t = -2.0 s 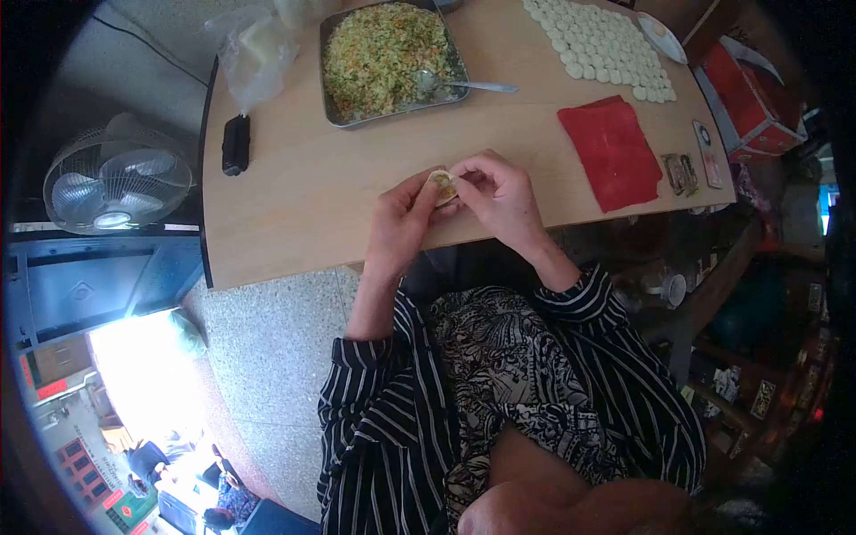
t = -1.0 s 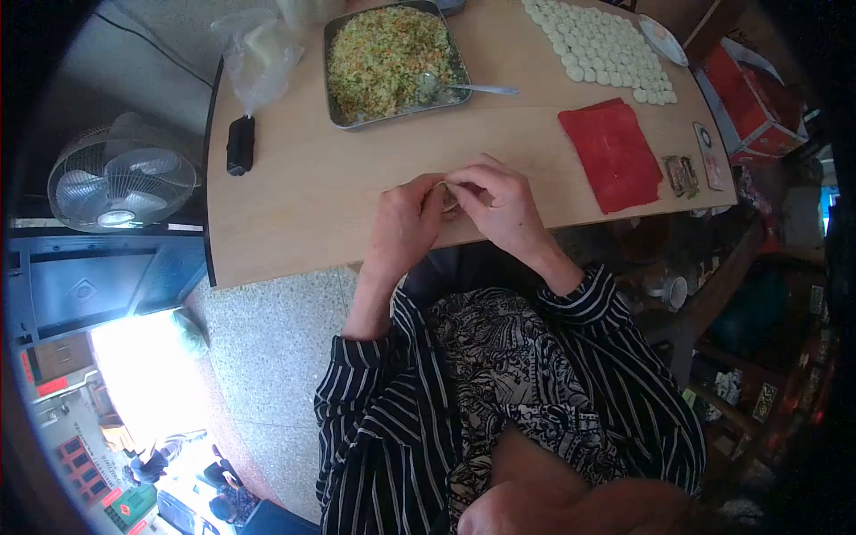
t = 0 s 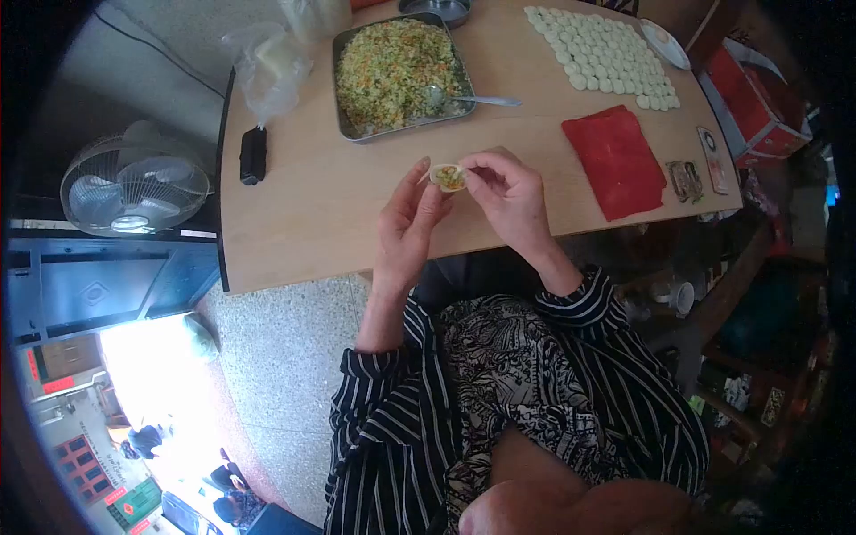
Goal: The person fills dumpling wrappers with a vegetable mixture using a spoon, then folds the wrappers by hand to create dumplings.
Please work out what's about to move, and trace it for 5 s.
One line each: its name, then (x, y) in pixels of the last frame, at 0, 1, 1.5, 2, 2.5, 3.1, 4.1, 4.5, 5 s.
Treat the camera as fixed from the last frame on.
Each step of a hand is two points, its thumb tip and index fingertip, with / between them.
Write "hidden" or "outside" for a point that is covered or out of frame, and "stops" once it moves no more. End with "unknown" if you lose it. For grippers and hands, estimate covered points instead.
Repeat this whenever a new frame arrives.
small white dumpling with vegetable filling: (448, 177) (432, 196) (431, 209) (431, 220) (421, 223) (416, 213) (406, 201) (423, 185) (446, 154)
left hand: (435, 189)/(427, 162) (434, 198)/(435, 183) (428, 210)/(433, 200) (428, 218)/(434, 203) (417, 221)/(420, 207) (409, 213)/(416, 198) (372, 203)/(383, 190) (391, 192)/(396, 187) (373, 123)/(375, 107)
right hand: (467, 174)/(466, 165) (447, 194)/(443, 183) (440, 207)/(434, 199) (442, 217)/(441, 209) (434, 220)/(428, 210) (426, 209)/(425, 201) (420, 195)/(419, 186) (438, 181)/(435, 174) (461, 151)/(456, 144)

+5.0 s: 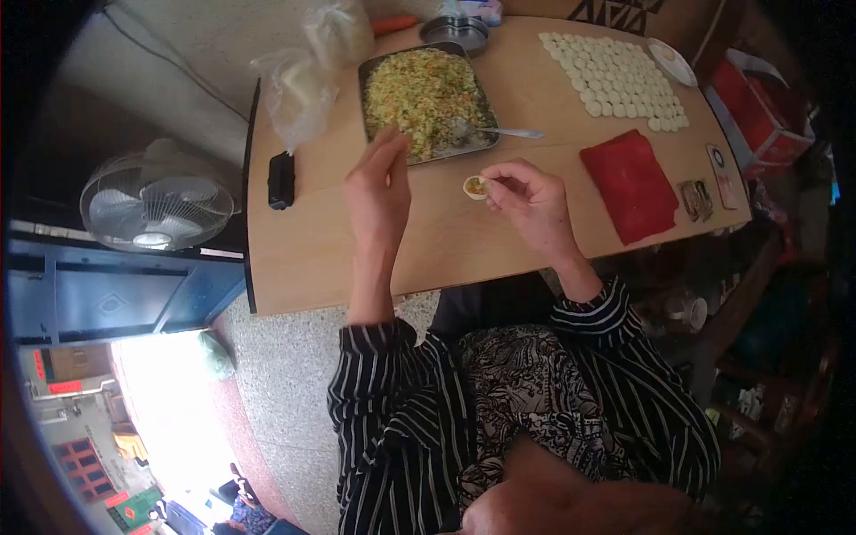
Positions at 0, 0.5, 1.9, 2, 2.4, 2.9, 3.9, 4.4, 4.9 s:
small white dumpling with vegetable filling: (475, 187) (449, 208) (443, 244) (443, 247) (440, 246) (444, 258) (502, 198) stops
left hand: (405, 156)/(406, 140) (437, 214)/(442, 193) (435, 245)/(443, 230) (435, 248)/(444, 233) (432, 244)/(439, 228) (433, 252)/(440, 246) (224, 364)/(221, 353) (242, 507)/(236, 488) outside
right hand: (489, 184)/(484, 178) (459, 203)/(458, 196) (454, 242)/(449, 233) (453, 245)/(447, 234) (451, 242)/(450, 236) (452, 252)/(451, 248) (513, 197)/(509, 190) stops

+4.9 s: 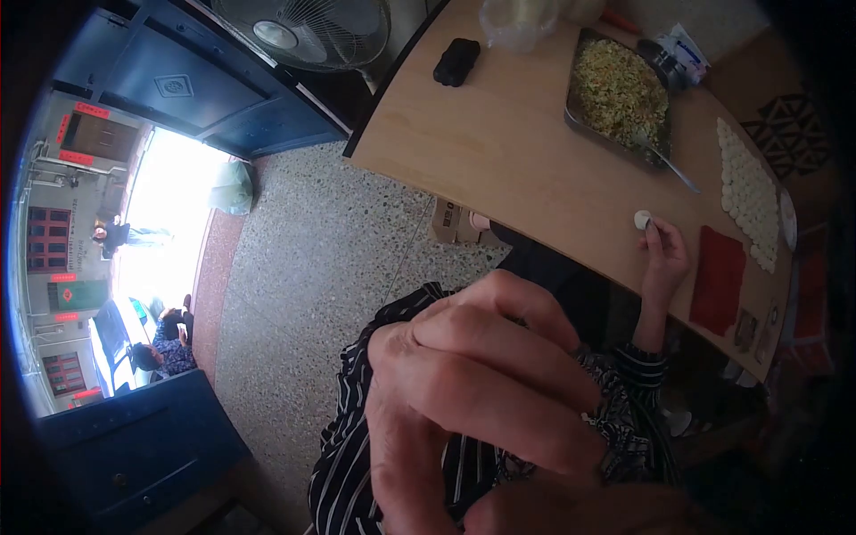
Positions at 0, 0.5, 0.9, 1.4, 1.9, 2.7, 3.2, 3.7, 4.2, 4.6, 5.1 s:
small white dumpling with vegetable filling: (642, 219) (641, 222) (641, 220) (642, 220) (642, 220) (618, 222) (607, 224) (603, 226) (598, 229) (615, 219) (638, 216)
left hand: (425, 524)/outside (276, 194)/(274, 201) (385, 223)/(354, 163) (591, 489)/(620, 475) (562, 192)/(580, 150) (601, 223)/(610, 208) (594, 227)/(601, 212) (591, 226)/(596, 216) (586, 227)/(591, 217) (589, 222)/(590, 210) (576, 198)/(575, 191)
right hand: (652, 225)/(652, 219) (651, 228)/(651, 222) (651, 224)/(651, 218) (650, 225)/(652, 219) (650, 223)/(650, 218) (628, 228)/(629, 224) (616, 230)/(616, 226) (610, 230)/(611, 225) (609, 228)/(607, 225) (628, 220)/(626, 215) (650, 219)/(649, 213)

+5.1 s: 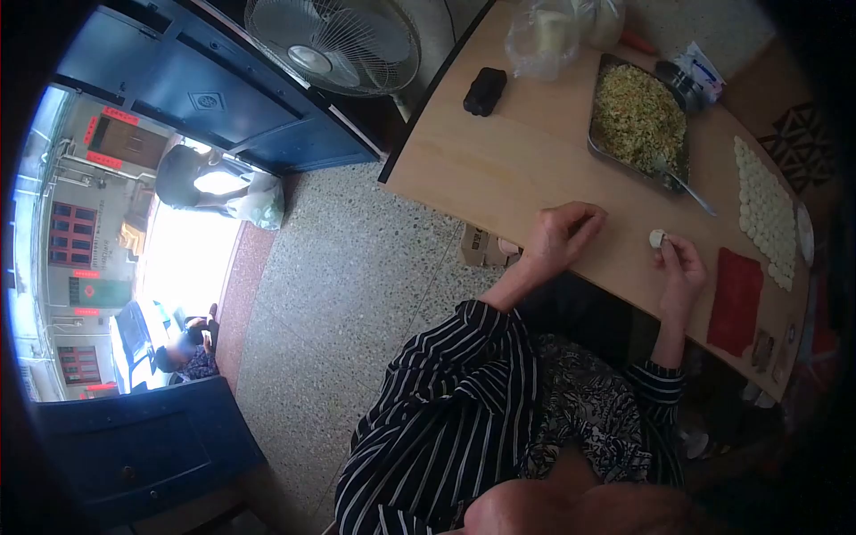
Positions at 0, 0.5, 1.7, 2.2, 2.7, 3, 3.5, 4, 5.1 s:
small white dumpling with vegetable filling: (657, 238) (658, 238) (658, 239) (644, 236) (627, 243) (620, 247) (618, 250) (613, 255) (614, 260)
left hand: (598, 223)/(597, 216) (598, 226)/(597, 220) (597, 227)/(598, 220) (591, 223)/(594, 219) (616, 246)/(621, 225) (611, 250)/(618, 233) (610, 251)/(617, 238) (604, 253)/(610, 242) (605, 254)/(607, 248)
right hand: (667, 241)/(667, 235) (667, 243)/(668, 237) (666, 242)/(667, 237) (656, 242)/(656, 238) (637, 248)/(637, 243) (631, 252)/(629, 248) (627, 254)/(625, 248) (622, 257)/(621, 252) (622, 262)/(621, 254)

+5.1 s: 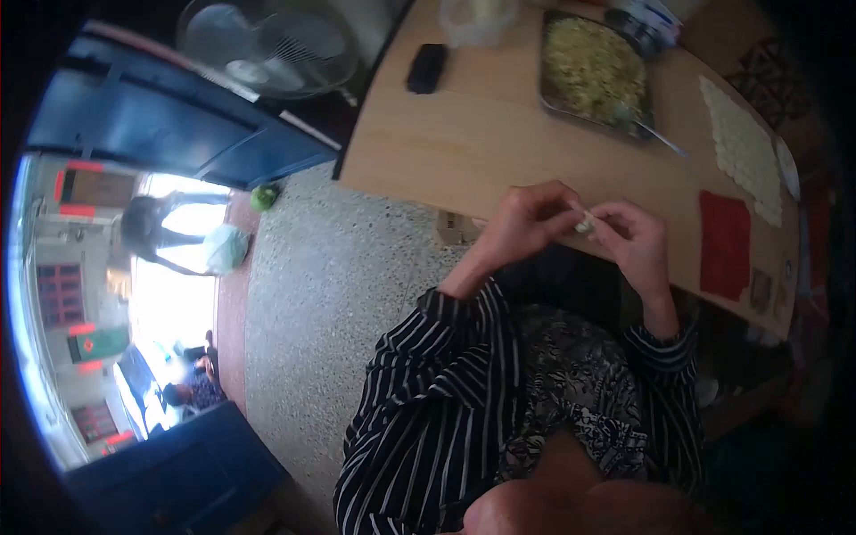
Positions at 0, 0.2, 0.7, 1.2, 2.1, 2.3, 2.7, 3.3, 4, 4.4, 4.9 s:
small white dumpling with vegetable filling: (584, 223) (584, 219) (583, 237) (603, 190) (607, 199) (607, 193) (608, 200) (604, 189) (599, 203) (603, 184) (605, 195)
left hand: (573, 218)/(575, 212) (574, 212)/(577, 208) (576, 226)/(578, 222) (600, 201)/(606, 180) (602, 201)/(611, 190) (605, 195)/(612, 174) (603, 200)/(614, 188) (597, 181)/(607, 175) (595, 192)/(604, 187) (599, 193)/(605, 169) (600, 199)/(612, 181)
right hand: (594, 224)/(591, 216) (596, 221)/(593, 215) (596, 238)/(593, 230) (618, 195)/(611, 189) (620, 205)/(615, 202) (621, 197)/(615, 194) (621, 206)/(619, 202) (626, 191)/(621, 193) (615, 204)/(614, 200) (618, 190)/(615, 188) (621, 198)/(623, 194)

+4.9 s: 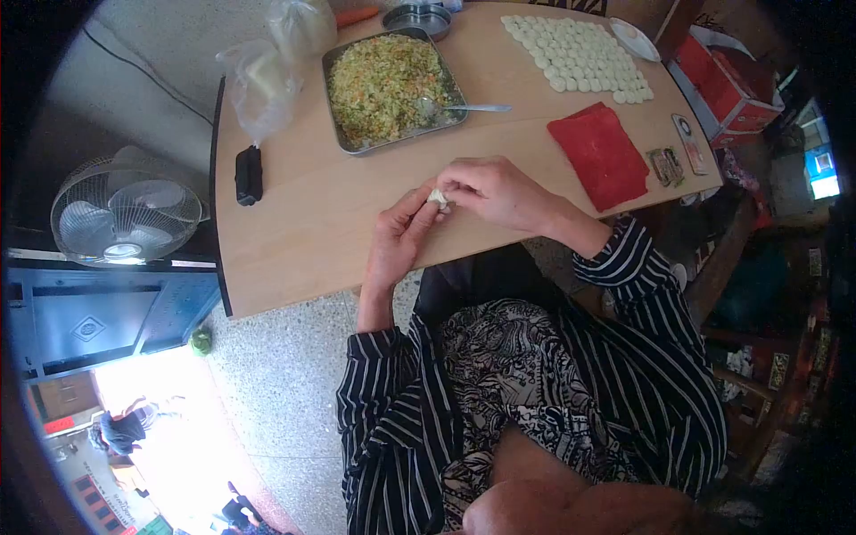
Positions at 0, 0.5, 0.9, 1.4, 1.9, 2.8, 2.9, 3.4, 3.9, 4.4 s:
small white dumpling with vegetable filling: (437, 199) (435, 193) (428, 192) (428, 192) (434, 203) (411, 187) (412, 187) (418, 196) (426, 198) (414, 186)
left hand: (437, 205)/(441, 180) (436, 202)/(437, 176) (431, 201)/(429, 174) (428, 200)/(428, 174) (432, 210)/(439, 186) (410, 196)/(413, 170) (409, 194)/(412, 171) (415, 195)/(424, 177) (419, 195)/(428, 178) (403, 192)/(411, 167)
right hand: (451, 194)/(451, 189) (449, 189)/(448, 190) (440, 189)/(438, 190) (441, 190)/(439, 192) (440, 202)/(438, 196) (424, 188)/(422, 181) (423, 188)/(423, 181) (424, 193)/(422, 187) (427, 198)/(428, 192) (451, 172)/(447, 160)

